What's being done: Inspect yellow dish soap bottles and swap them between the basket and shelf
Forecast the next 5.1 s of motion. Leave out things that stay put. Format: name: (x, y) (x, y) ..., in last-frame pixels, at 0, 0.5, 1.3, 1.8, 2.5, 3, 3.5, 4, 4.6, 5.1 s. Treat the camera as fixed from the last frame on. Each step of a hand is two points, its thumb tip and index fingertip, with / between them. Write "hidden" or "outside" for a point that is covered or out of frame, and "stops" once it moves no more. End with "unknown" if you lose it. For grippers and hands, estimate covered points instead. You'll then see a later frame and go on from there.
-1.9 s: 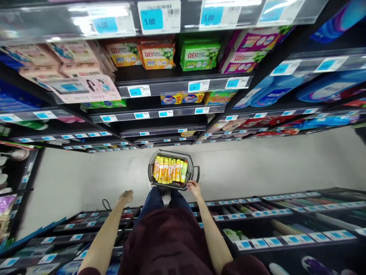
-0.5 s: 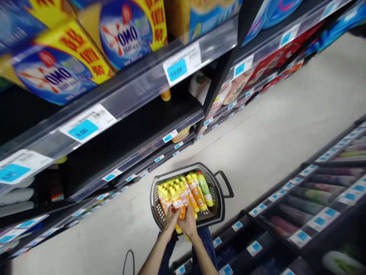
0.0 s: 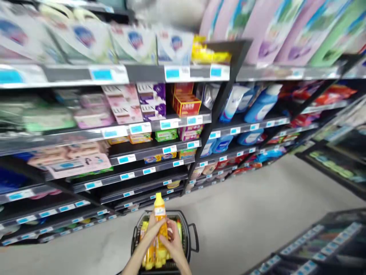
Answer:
yellow dish soap bottle: (161, 220) (144, 218) (67, 259) (71, 260) (150, 250) (158, 233) (144, 238) (144, 244) (183, 216) (185, 234)
left hand: (170, 216)/(164, 213) (123, 198)/(154, 192) (43, 243)/(76, 215) (53, 242)/(86, 226) (129, 231)/(153, 222) (138, 218)/(164, 216) (124, 226)/(149, 222) (125, 229)/(147, 217) outside/(169, 231) outside/(170, 265)
right hand: (162, 238)/(167, 222) (152, 253)/(142, 250) outside outside outside/(149, 258) outside/(158, 247) outside/(147, 250) outside/(154, 248) (185, 252)/(180, 230) (191, 249)/(179, 231)

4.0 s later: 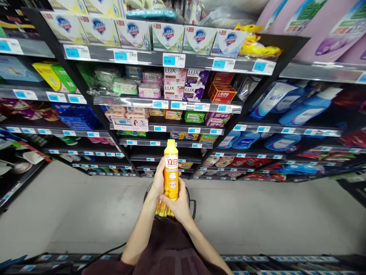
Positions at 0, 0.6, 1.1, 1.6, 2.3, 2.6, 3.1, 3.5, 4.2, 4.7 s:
yellow dish soap bottle: (171, 172) (198, 166) (198, 173) (197, 175) (199, 172) (201, 173) (200, 172) (205, 171) (202, 175) (197, 174)
left hand: (165, 158)/(175, 159) (197, 194)/(187, 169) (196, 197)/(188, 178) (199, 202)/(187, 174) (199, 200)/(193, 173) (199, 203)/(196, 176) (201, 201)/(191, 172) (197, 196)/(195, 180) (197, 197)/(193, 180) (188, 187)/(190, 180)
right hand: (163, 194)/(174, 178) (194, 184)/(193, 175) (201, 179)/(193, 172) (202, 180)/(193, 173) (207, 175)/(194, 172) (210, 175)/(196, 172) (208, 176)/(195, 173) (212, 178)/(200, 174) (210, 174)/(202, 171) (207, 173)/(200, 166)

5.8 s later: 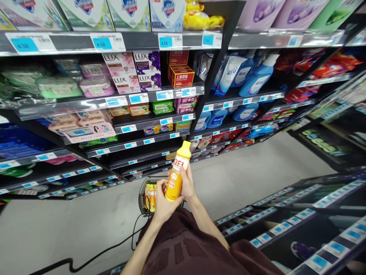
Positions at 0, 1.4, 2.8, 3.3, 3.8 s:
yellow dish soap bottle: (178, 171) (169, 181) hidden hidden (179, 130)
left hand: (181, 195)/(168, 181) (174, 204)/(165, 184) (186, 185)/(179, 178) (212, 192)/(210, 186) (205, 189)/(206, 184)
right hand: (181, 167)/(176, 163) (162, 178)/(162, 175) unknown

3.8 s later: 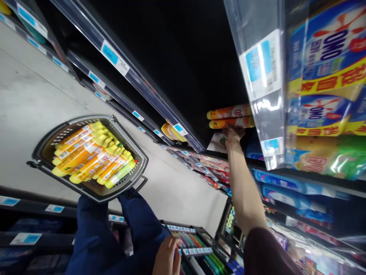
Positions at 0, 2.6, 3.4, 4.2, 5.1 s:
left hand: (175, 249)/(183, 244) outside/(138, 247) unknown

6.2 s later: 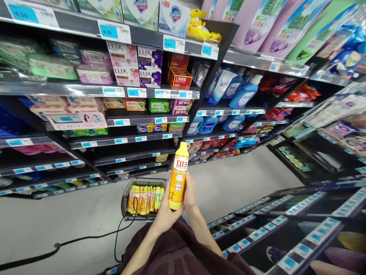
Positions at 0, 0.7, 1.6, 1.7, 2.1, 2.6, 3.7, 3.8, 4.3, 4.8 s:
yellow dish soap bottle: (179, 176) (176, 173) (175, 175) (176, 175) (177, 176) (190, 181) (182, 181) stops
left hand: (183, 203)/(171, 179) (180, 199)/(168, 177) (180, 201)/(168, 179) (180, 201)/(168, 179) (181, 201)/(169, 179) (188, 208)/(182, 186) (182, 204)/(178, 184) (182, 204)/(177, 184) (183, 207)/(175, 187) (184, 208)/(176, 188)
right hand: (187, 173)/(177, 169) (183, 170)/(175, 167) (183, 172)/(176, 168) (183, 172)/(175, 169) (183, 173)/(177, 172) (205, 171)/(187, 164) (193, 165)/(180, 166) (193, 165)/(180, 166) (190, 168)/(178, 170) (191, 169)/(181, 171)

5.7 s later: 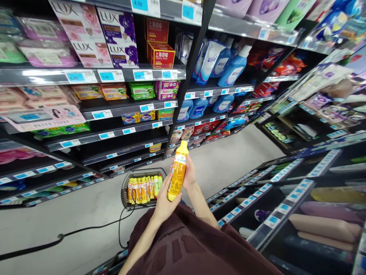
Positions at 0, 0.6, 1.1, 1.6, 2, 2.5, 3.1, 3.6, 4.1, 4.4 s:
left hand: (179, 193)/(172, 174) (178, 193)/(172, 175) (176, 191)/(170, 174) (178, 195)/(170, 175) (170, 189)/(178, 184) (180, 195)/(168, 177) (181, 198)/(168, 177) stops

